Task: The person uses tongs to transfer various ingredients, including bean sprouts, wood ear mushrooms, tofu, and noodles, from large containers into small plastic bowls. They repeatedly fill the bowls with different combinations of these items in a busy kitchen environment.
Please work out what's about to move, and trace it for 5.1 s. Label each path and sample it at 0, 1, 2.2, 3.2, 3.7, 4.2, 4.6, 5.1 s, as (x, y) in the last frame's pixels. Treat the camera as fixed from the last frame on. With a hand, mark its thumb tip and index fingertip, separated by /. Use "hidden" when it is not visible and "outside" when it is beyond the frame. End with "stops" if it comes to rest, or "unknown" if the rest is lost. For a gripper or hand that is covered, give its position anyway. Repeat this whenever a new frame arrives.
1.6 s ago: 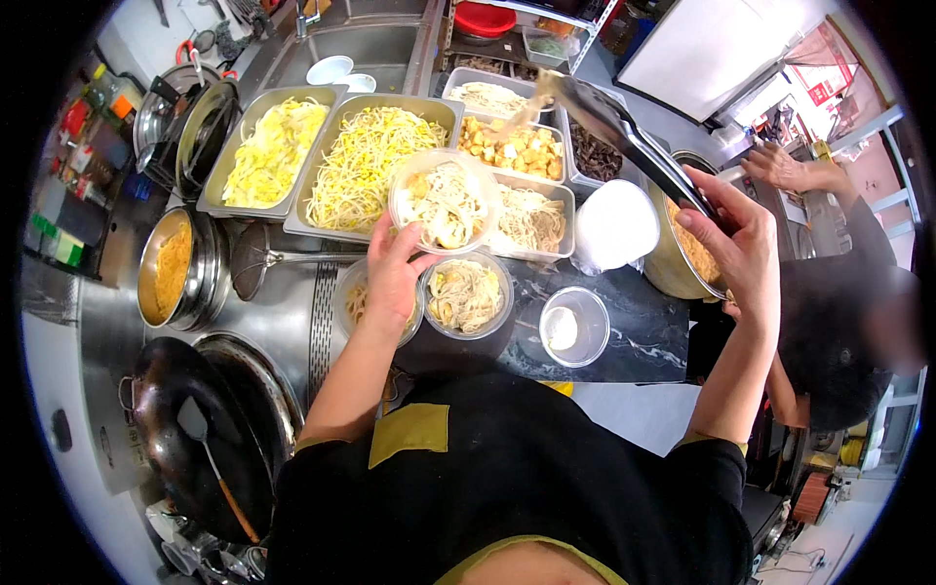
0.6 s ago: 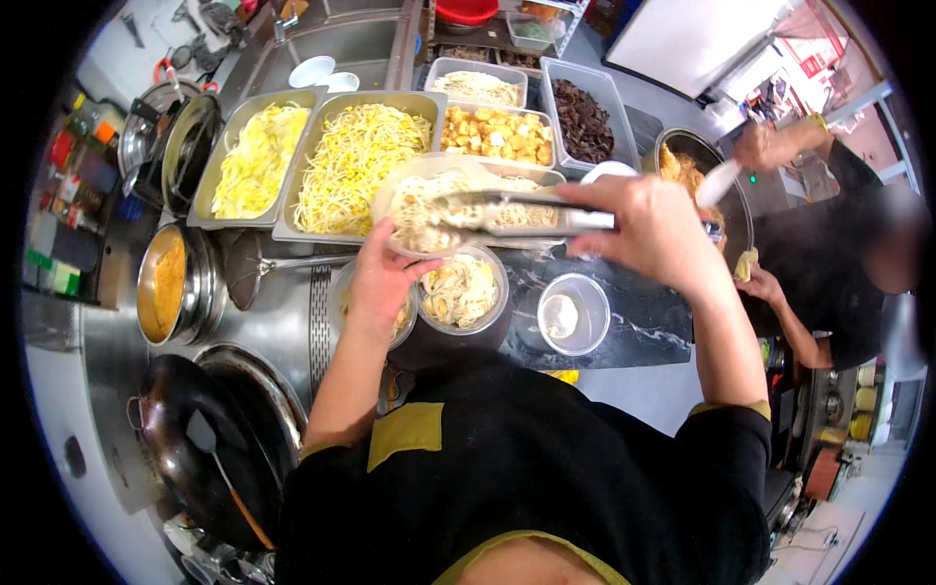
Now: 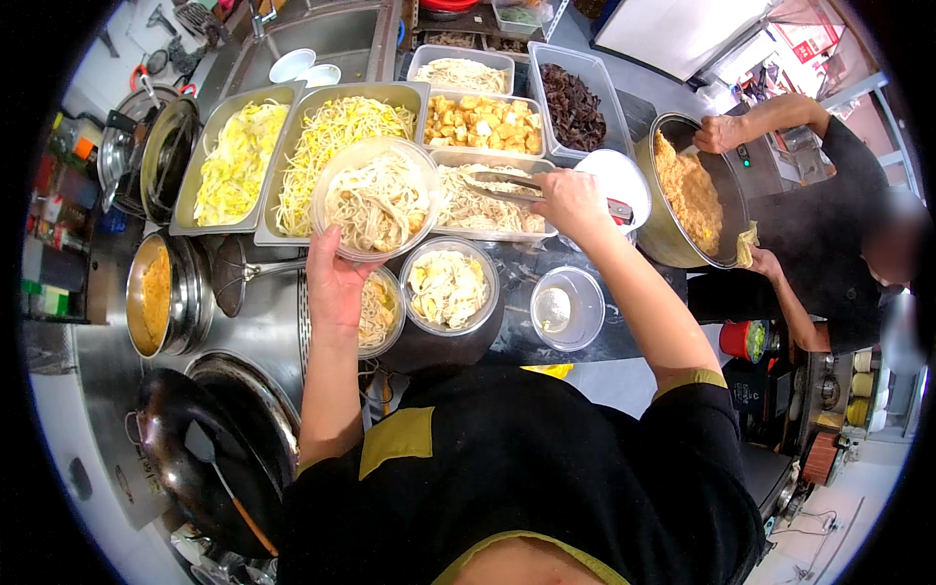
metal tongs with red trim: (538, 193) (552, 205) (515, 143) (508, 188) stops
plastic bowl of noodles: (376, 199) (378, 201) (328, 214) (323, 297) (340, 304) (364, 357) (542, 322) (543, 306)
clear plastic bowl: (566, 307) (566, 307) (566, 307) (566, 307) (566, 307) (571, 321) (602, 403) (536, 362)
left hand: (330, 227)/(344, 207) (337, 230)/(338, 206) (300, 251)/(307, 227) (282, 312)/(302, 293) (299, 310)/(317, 297) (304, 361)/(317, 343) (505, 334)/(507, 317) (469, 411)/(462, 397)
right hand: (539, 209)/(541, 189) (552, 221)/(561, 203) (524, 189)/(560, 130) (479, 279)/(478, 282) (548, 298)/(549, 278) (587, 361)/(586, 352) (619, 435)/(622, 428) (559, 359)/(552, 366)

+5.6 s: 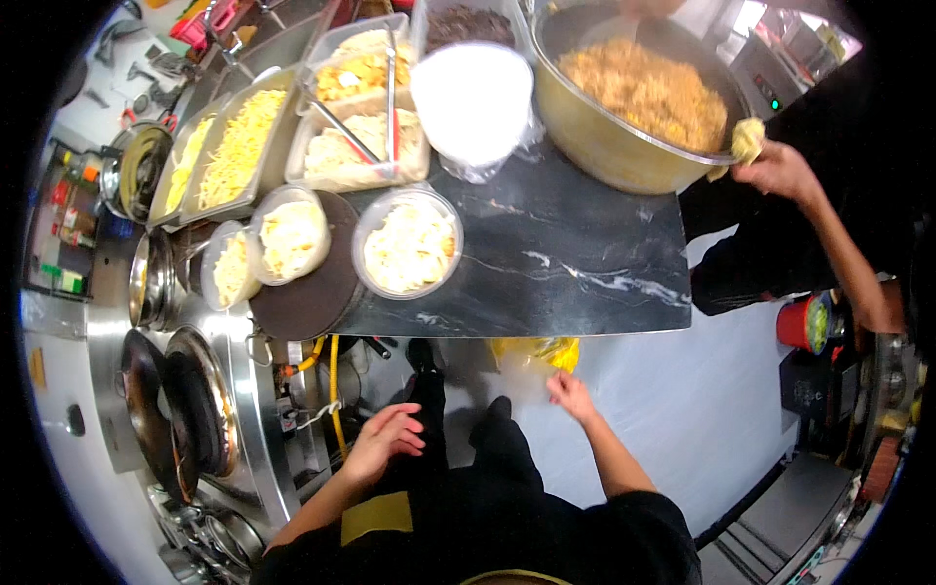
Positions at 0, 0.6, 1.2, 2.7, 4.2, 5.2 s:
metal tongs with red trim: (369, 117) (373, 111) (381, 73) outside outside outside
clear plastic bowl: (526, 374) (241, 258) (226, 195) (410, 41) (336, 54) (358, 69)
left hand: (402, 415)/(415, 408) (212, 285)/(218, 252) (195, 210)/(208, 191) (347, 36)/(391, 40) (284, 58)/(315, 59) (307, 64)/(338, 67)
right hand: (544, 382)/(554, 387) (349, 156)/(385, 79) (361, 115)/(402, 51) outside outside outside

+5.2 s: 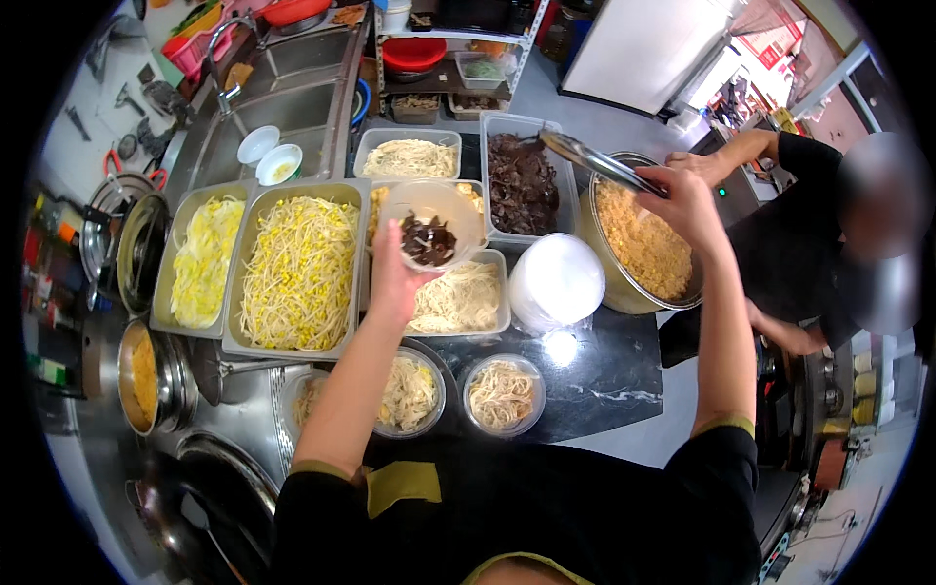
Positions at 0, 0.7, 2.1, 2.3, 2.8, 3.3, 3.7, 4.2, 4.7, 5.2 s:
metal tongs with red trim: (611, 167) (441, 202) (268, 266) (261, 222) (336, 260) (274, 263) (244, 204) (219, 207) (161, 168) (195, 250)
clear plastic bowl: (431, 227) (236, 305) (253, 285) (248, 298) (212, 316) (243, 301) (166, 354) (163, 366) (178, 295) (184, 294)
bunch of shredded cabbage: hidden hidden hidden hidden hidden hidden hidden (187, 244) (122, 205) (183, 299)
left hand: (390, 221)/(405, 215) (191, 341)/(217, 300) (222, 308)/(235, 292) (209, 320)/(227, 298) (182, 343)/(196, 321) (206, 331)/(220, 304) (148, 394)/(158, 361) (148, 402)/(153, 373) (161, 315)/(173, 315) (160, 325)/(178, 304)
right hand: (643, 197)/(641, 168) (505, 234)/(487, 172) (304, 277)/(296, 236) (315, 228)/(298, 176) (377, 264)/(366, 237) (322, 272)/(309, 222) (278, 206)/(265, 166) (240, 202)/(238, 184) (193, 183)/(201, 147) (220, 251)/(216, 224)

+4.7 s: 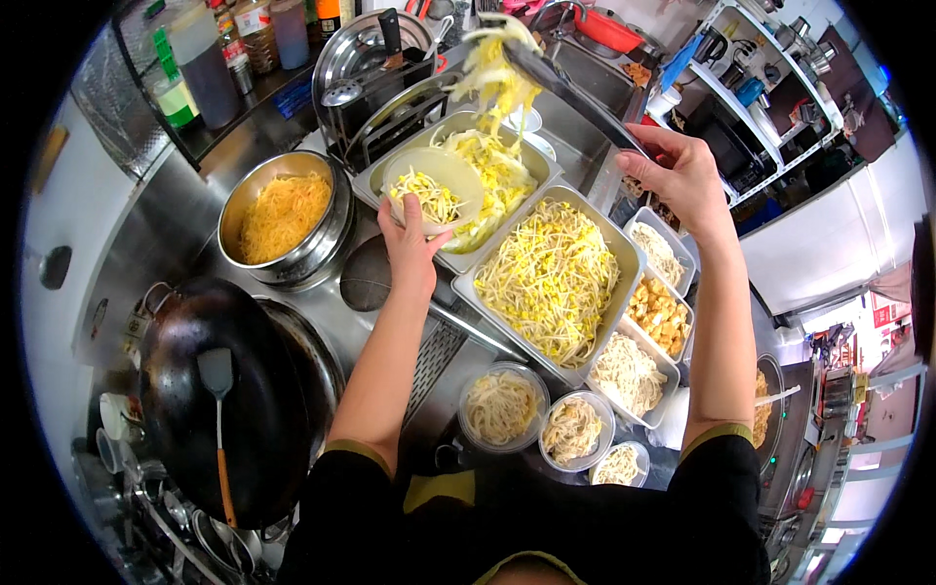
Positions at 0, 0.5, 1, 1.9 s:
metal tongs with red trim: (582, 102) (547, 198) (542, 197) (568, 271)
clear plastic bowl: (431, 192) (447, 200) (457, 211) (478, 253)
bunch of shredded cabbage: (497, 70) (441, 203) (456, 214) (470, 254)
left hand: (408, 195)/(392, 196) (403, 203)/(417, 196) (412, 210)/(427, 201) (429, 239)/(449, 229)
right hand: (621, 163)/(629, 137) (586, 232)/(587, 203) (580, 220)/(588, 200) (625, 272)/(606, 235)

